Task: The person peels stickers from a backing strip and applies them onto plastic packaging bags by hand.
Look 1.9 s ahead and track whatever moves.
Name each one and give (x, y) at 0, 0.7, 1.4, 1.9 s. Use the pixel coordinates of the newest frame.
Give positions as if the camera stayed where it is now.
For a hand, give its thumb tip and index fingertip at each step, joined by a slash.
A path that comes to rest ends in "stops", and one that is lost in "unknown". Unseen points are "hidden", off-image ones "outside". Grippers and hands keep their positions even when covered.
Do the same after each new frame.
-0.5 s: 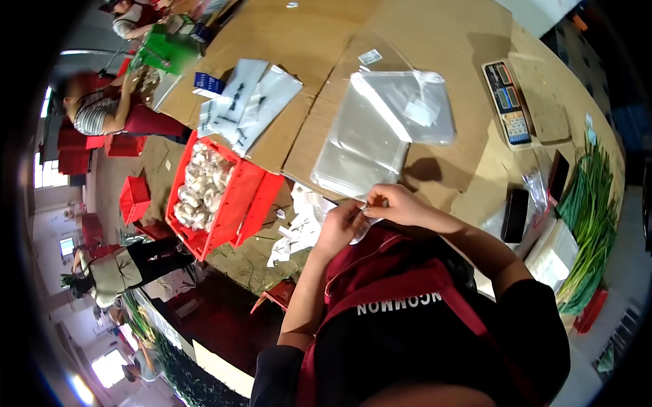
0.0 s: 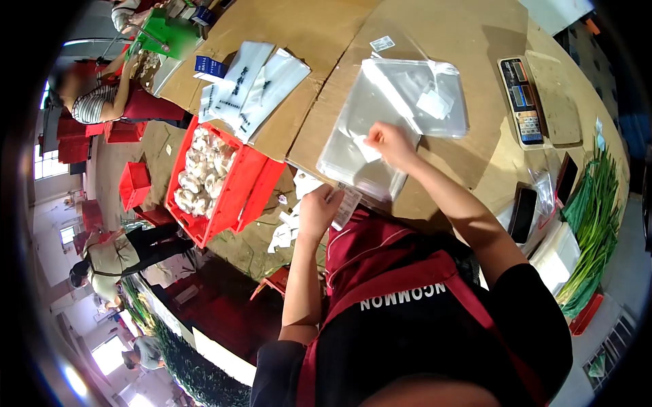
sticker backing strip: (344, 208) (341, 197) (330, 201) (342, 202)
clear plastic bag: (365, 137) (415, 92) stops
left hand: (341, 193)/(335, 195) (337, 193)/(339, 194) (327, 192)/(320, 193) (339, 192)/(337, 194)
right hand: (367, 145)/(375, 142) (429, 105)/(428, 102) (373, 140)/(381, 128) (403, 130)/(405, 128)

